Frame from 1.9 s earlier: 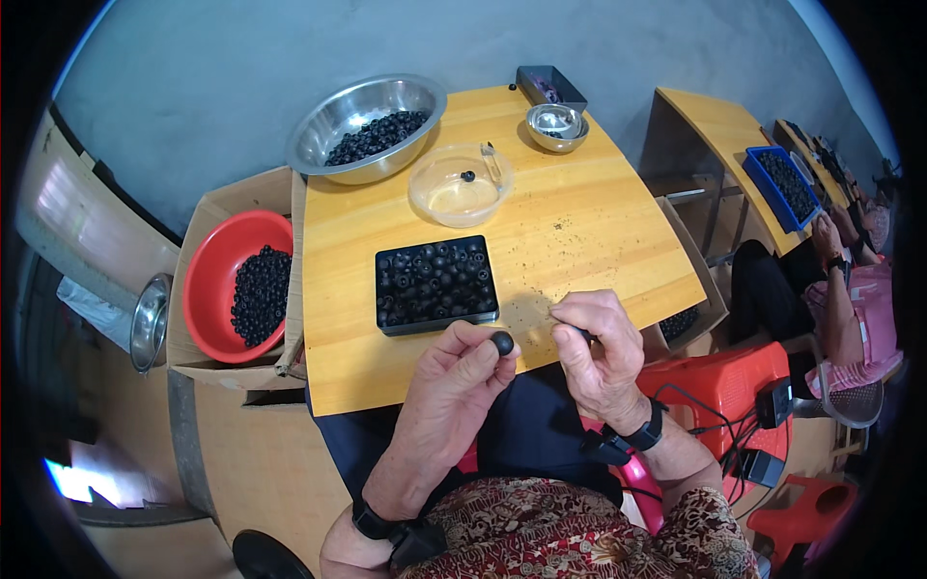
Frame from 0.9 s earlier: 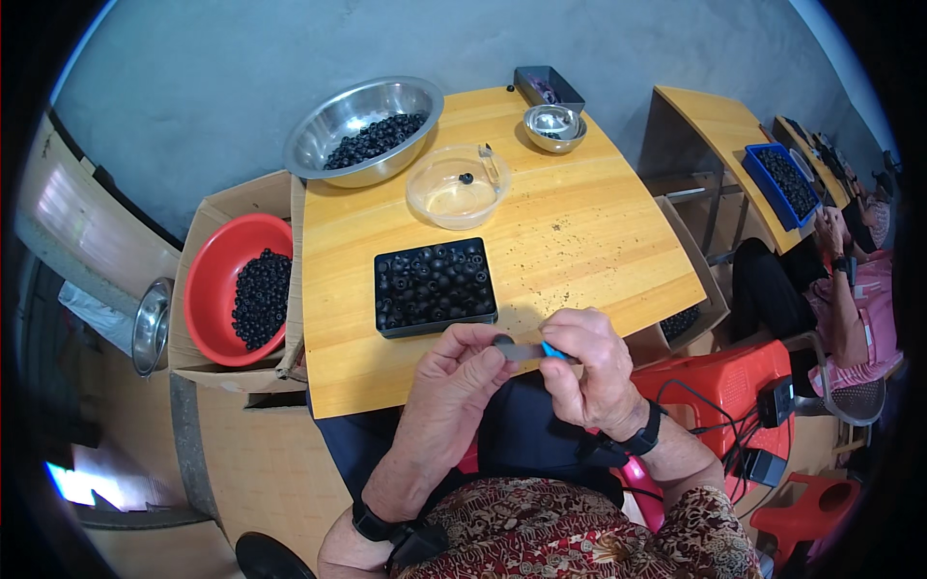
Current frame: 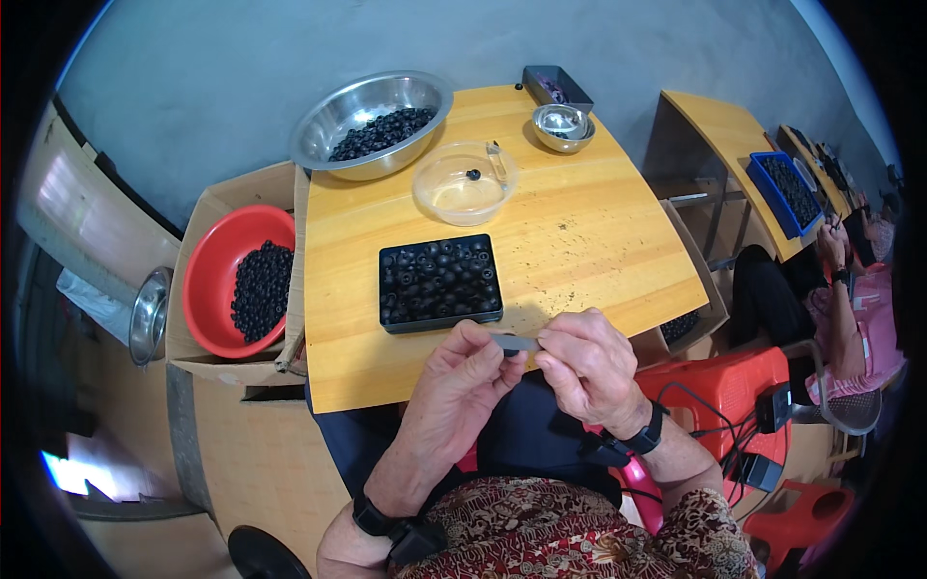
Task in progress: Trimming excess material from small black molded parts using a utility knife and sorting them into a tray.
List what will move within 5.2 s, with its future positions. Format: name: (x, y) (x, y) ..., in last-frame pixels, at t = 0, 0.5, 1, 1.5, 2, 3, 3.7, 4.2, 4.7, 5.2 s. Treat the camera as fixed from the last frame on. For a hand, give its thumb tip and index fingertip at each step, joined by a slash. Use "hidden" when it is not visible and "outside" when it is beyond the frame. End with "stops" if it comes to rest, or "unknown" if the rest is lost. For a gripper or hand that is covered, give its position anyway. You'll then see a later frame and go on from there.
utility knife with blue handle: (533, 345) (527, 369) (531, 374) (535, 354) (526, 351) (524, 372) (528, 366) (527, 370) (527, 352) (542, 317)
small black molded part: (508, 346) (507, 346) (511, 349) (513, 343) (504, 343) (499, 339) (500, 336) (503, 338) (506, 330) (514, 297)
left hand: (489, 347)/(493, 341) (496, 351)/(501, 336) (501, 355)/(504, 341) (499, 354)/(501, 338) (493, 349)/(492, 343) (486, 343)/(490, 337) (487, 343)/(486, 337) (486, 345)/(490, 339) (490, 336)/(496, 322) (502, 300)/(506, 288)
right hand: (537, 353)/(546, 337) (526, 375)/(520, 338) (529, 373)/(523, 342) (533, 363)/(534, 328) (522, 358)/(525, 322) (520, 362)/(510, 333) (520, 360)/(514, 332) (523, 364)/(518, 336) (519, 350)/(517, 329) (528, 323)/(532, 299)

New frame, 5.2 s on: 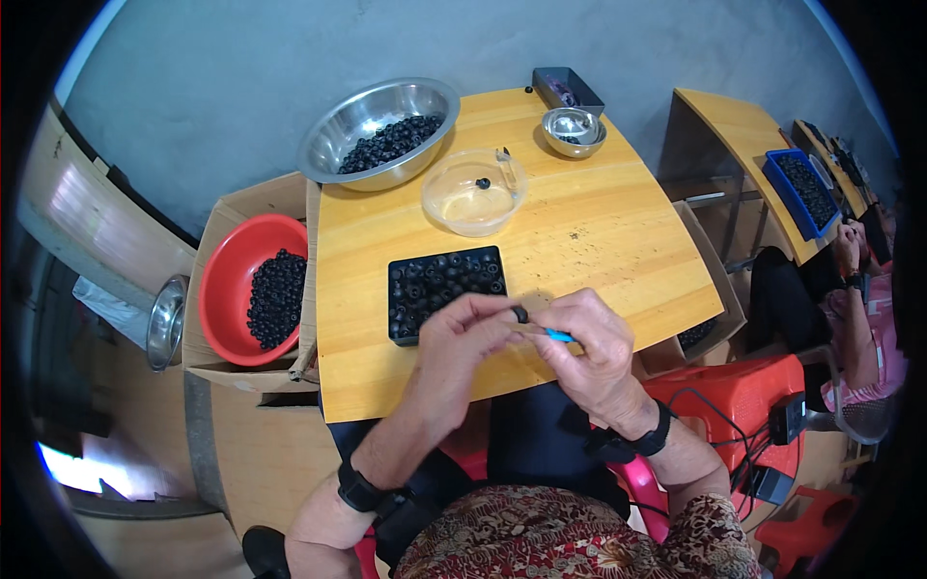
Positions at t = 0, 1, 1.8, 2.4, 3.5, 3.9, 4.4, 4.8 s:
utility knife with blue handle: (549, 333) (565, 298) (547, 337) (537, 356) (519, 358) (522, 357) (517, 355) (519, 324)
small black molded part: (519, 314) hidden (455, 189) stops
small black molded part: hidden hidden (516, 342) (501, 356) (498, 345) (496, 349) (498, 349) (509, 372)
left hand: (508, 315)/(513, 303) (432, 269)/(438, 251) (509, 356)/(506, 336) (501, 368)/(491, 346) (489, 353)/(488, 337) (486, 360)/(483, 345) (491, 359)/(480, 356) (497, 369)/(488, 365)
right hand: (535, 338)/(538, 316) (557, 306)/(561, 303) (523, 355)/(524, 331) (516, 371)/(516, 352) (534, 368)/(527, 342) (537, 365)/(527, 339) (538, 364)/(522, 337) (546, 339)/(534, 316)

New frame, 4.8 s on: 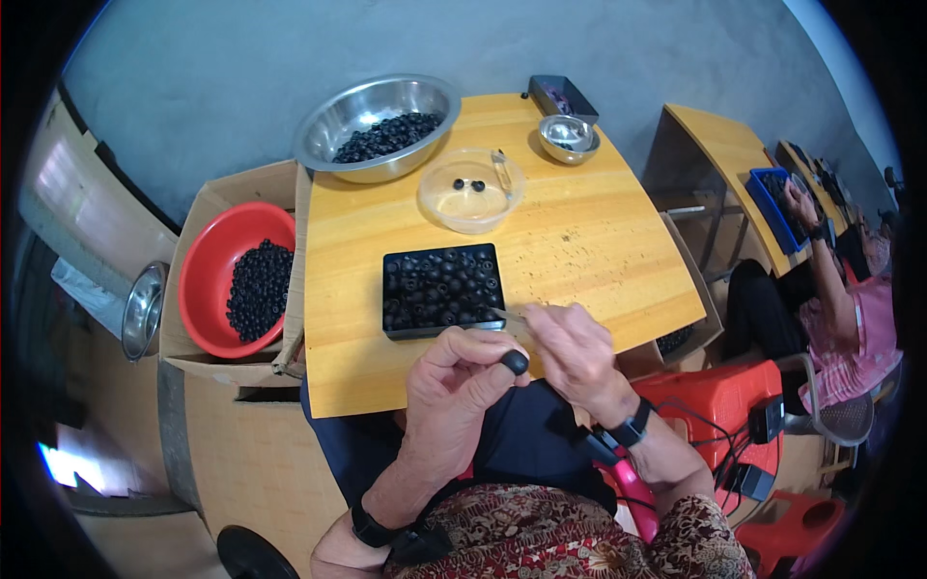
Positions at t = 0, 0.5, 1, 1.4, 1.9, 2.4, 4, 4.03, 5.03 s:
utility knife with blue handle: (517, 318) (542, 349) (529, 359) (540, 341) (541, 351) (541, 343) hidden hidden (521, 373)
small black molded part: (514, 362) (498, 341) (500, 341) (508, 342) (514, 354) (509, 347) (519, 372) (508, 365) (507, 352)
left hand: (502, 359)/(493, 354) (487, 347)/(483, 338) (490, 350)/(487, 342) (492, 349)/(488, 342) (491, 352)/(497, 338) (492, 352)/(503, 334) (496, 373)/(498, 371) (492, 369)/(493, 364) (484, 353)/(485, 348)
right hand: (542, 334)/(533, 310) (518, 359)/(522, 317) (511, 363)/(512, 333) (516, 359)/(512, 332) (531, 356)/(513, 332) (545, 354)/(542, 324) (555, 317)/(552, 294) (558, 311)/(556, 288) (521, 374)/(516, 337)

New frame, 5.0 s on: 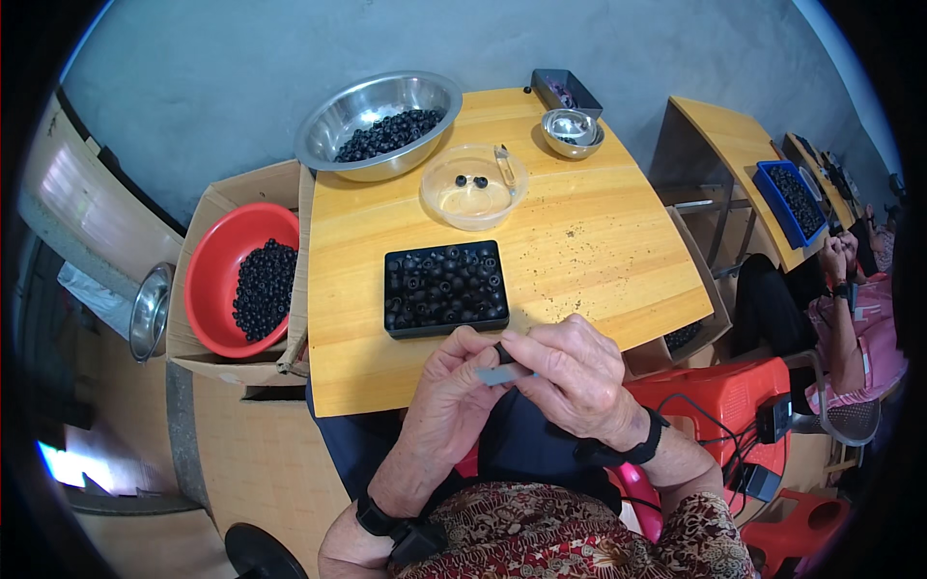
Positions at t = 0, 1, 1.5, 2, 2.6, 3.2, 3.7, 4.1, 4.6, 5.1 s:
utility knife with blue handle: (521, 372) (552, 352) (522, 338) (507, 171) (555, 252) (554, 331) (556, 340) (551, 350) (560, 341) (533, 360)
small black molded part: (504, 352) (521, 331) (509, 326) (483, 181) (456, 183) stops
small black molded part: hidden hidden hidden hidden hidden (520, 321) (520, 346) (519, 354) stops
left hand: (484, 352)/(485, 347) (506, 334)/(508, 318) (490, 325)/(490, 319) (448, 277)/(452, 262) (484, 277)/(487, 262) (520, 332)/(516, 309) (517, 359)/(507, 333) (507, 358)/(508, 336) (505, 359)/(509, 339) (506, 362)/(503, 343)
right hand: (522, 373)/(516, 336) (528, 355)/(535, 318) (521, 342)/(510, 309) (492, 177)/(497, 154) (544, 261)/(540, 251) (535, 340)/(536, 326) (533, 359)/(526, 321) (529, 368)/(519, 336) (546, 352)/(550, 329) (538, 366)/(547, 351)

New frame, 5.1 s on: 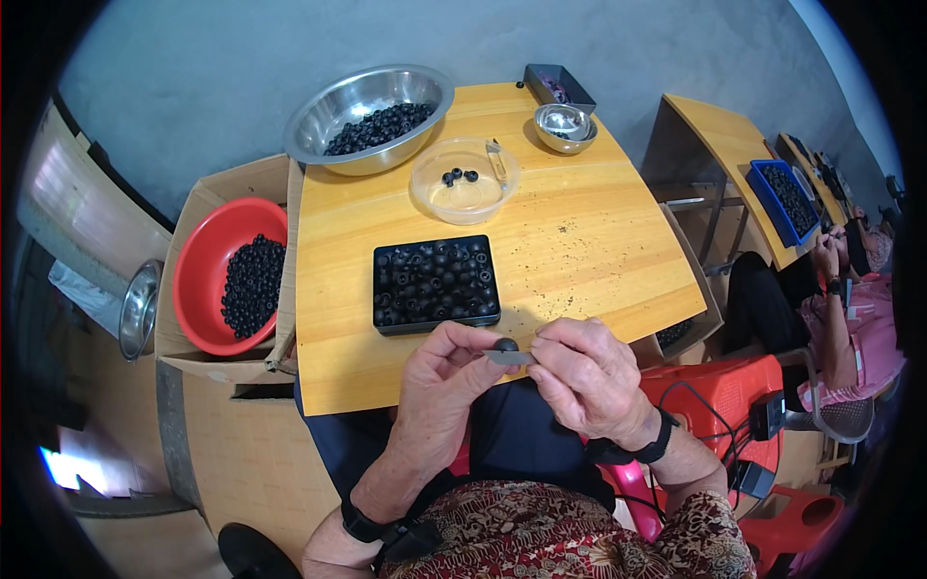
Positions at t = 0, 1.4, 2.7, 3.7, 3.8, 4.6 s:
utility knife with blue handle: (526, 358) (554, 343) (543, 360) (541, 366) (542, 364) (500, 153)
left hand: (498, 360)/(496, 340) (497, 354)/(493, 339) (495, 353)/(494, 340) (501, 343)/(498, 331) (501, 343)/(498, 331) (434, 285)/(438, 271)
right hand: (531, 364)/(541, 348) (539, 350)/(548, 312) (527, 367)/(520, 337) (532, 363)/(521, 333) (533, 362)/(523, 332) (486, 161)/(492, 144)

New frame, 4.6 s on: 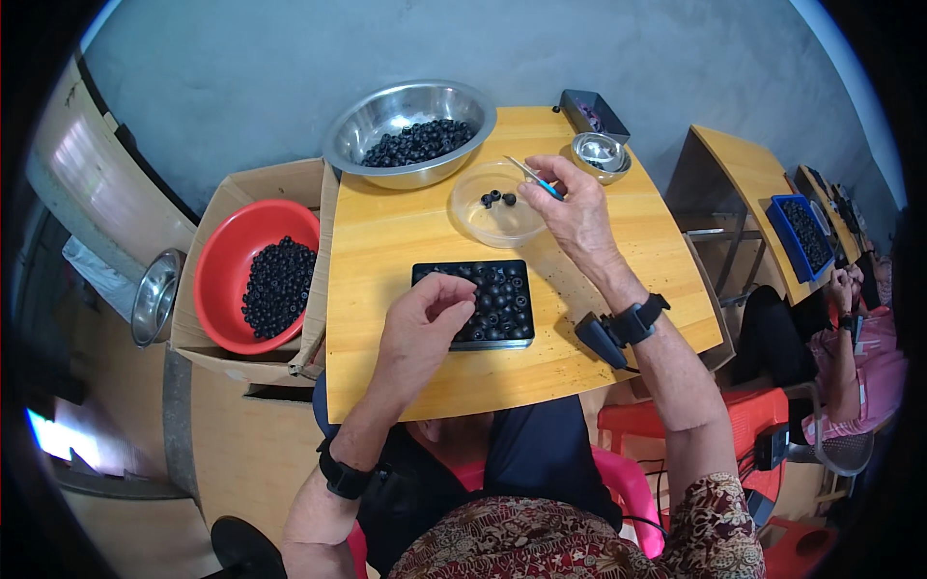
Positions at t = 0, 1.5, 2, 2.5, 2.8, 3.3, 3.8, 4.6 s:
utility knife with blue handle: (539, 181) (573, 363) (568, 371) (553, 385) (549, 376) (547, 370) (544, 368) (535, 369)
small black molded part: hidden (544, 359) (536, 356) (527, 359) stops
left hand: (469, 306)/(473, 293) (535, 369)/(536, 345) (529, 369)/(531, 346) (529, 369)/(524, 346) (521, 372)/(519, 351) (519, 369)/(522, 351) (518, 367)/(517, 356) (512, 370)/(511, 361)
right hand: (526, 188)/(531, 172) (552, 372)/(552, 345) (554, 376)/(549, 349) (553, 389)/(549, 359) (560, 383)/(554, 356) (559, 378)/(555, 348) stops

